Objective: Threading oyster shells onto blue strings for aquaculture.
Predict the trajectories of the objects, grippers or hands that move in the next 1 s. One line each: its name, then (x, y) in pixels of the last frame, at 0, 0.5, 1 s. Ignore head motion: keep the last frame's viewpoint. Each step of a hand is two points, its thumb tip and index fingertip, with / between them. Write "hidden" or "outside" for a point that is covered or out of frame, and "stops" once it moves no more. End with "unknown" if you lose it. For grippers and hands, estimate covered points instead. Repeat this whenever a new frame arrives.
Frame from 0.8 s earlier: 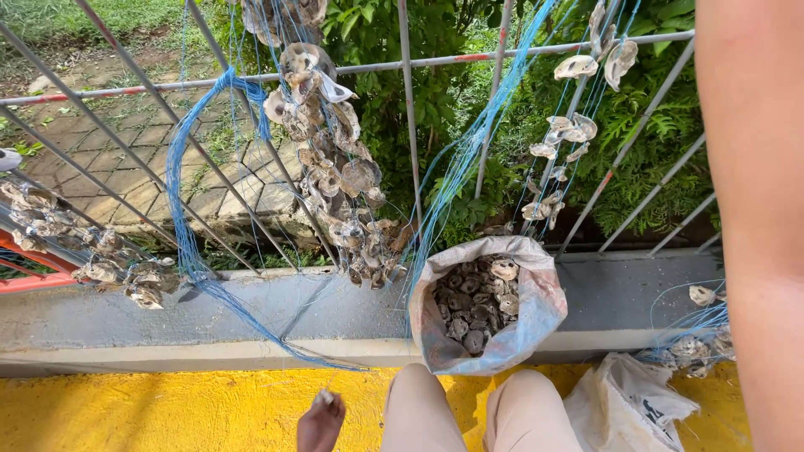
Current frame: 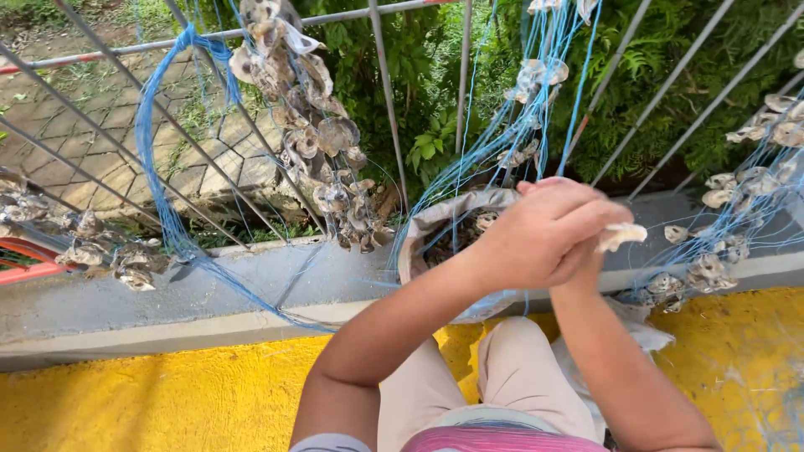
white oyster shell: (622, 235) (528, 160) (453, 100)
blue string: (579, 94) (643, 138) (579, 153)
left hand: (593, 236)/(623, 216) (560, 61)/(570, 51) (445, 102)/(459, 68)

